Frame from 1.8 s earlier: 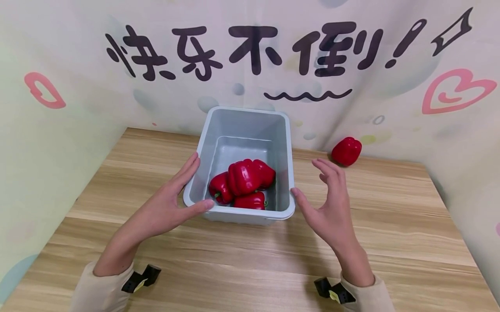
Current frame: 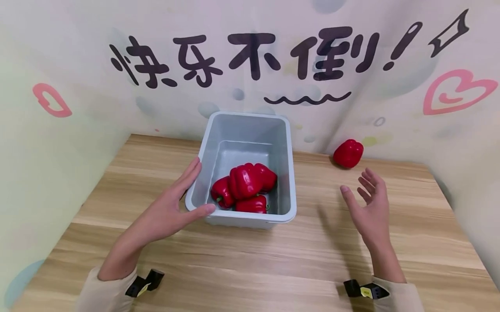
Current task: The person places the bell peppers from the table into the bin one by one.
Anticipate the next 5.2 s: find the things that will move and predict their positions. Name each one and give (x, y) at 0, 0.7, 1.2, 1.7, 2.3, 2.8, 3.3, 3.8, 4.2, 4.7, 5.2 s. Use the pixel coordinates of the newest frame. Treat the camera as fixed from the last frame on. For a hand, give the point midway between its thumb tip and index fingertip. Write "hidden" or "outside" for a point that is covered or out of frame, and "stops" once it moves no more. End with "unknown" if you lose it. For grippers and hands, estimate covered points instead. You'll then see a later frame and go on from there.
right hand: (351, 178) (356, 168) (354, 163) (356, 159) (358, 153) (356, 150) (351, 147) (349, 144) (347, 145) (348, 143) (351, 145)

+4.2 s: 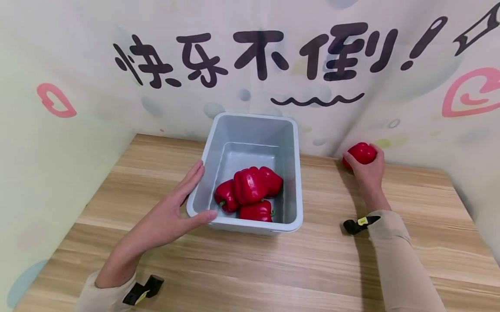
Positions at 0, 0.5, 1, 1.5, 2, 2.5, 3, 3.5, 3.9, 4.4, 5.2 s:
red bell pepper: (359, 157) (361, 156) (365, 158) (368, 162) (370, 168) (365, 172) (359, 175) (356, 179) (355, 181) (355, 189) (352, 203)
right hand: (358, 148) (359, 147) (362, 149) (364, 154) (366, 159) (360, 163) (354, 166) (351, 170) (349, 172) (347, 179) (346, 191)

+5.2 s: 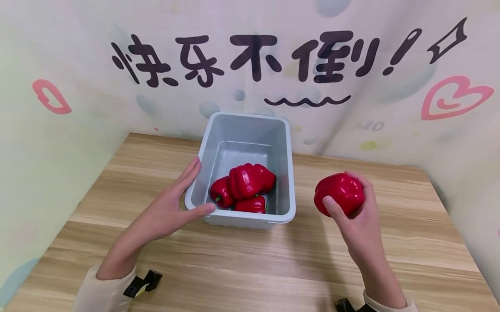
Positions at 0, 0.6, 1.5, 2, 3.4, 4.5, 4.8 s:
red bell pepper: (339, 195) (334, 200) (316, 204) (308, 205) (295, 205) (292, 203) (291, 203)
right hand: (334, 185) (327, 190) (304, 201) (295, 202) (283, 206) (281, 202) (281, 202)

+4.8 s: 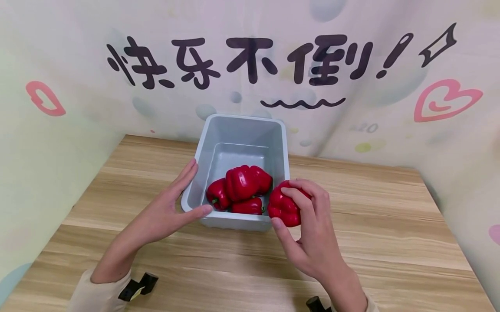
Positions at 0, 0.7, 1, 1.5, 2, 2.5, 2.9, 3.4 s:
red bell pepper: (287, 205) (286, 203) (284, 202) (283, 202) (283, 202) (273, 199) (265, 199) (265, 199)

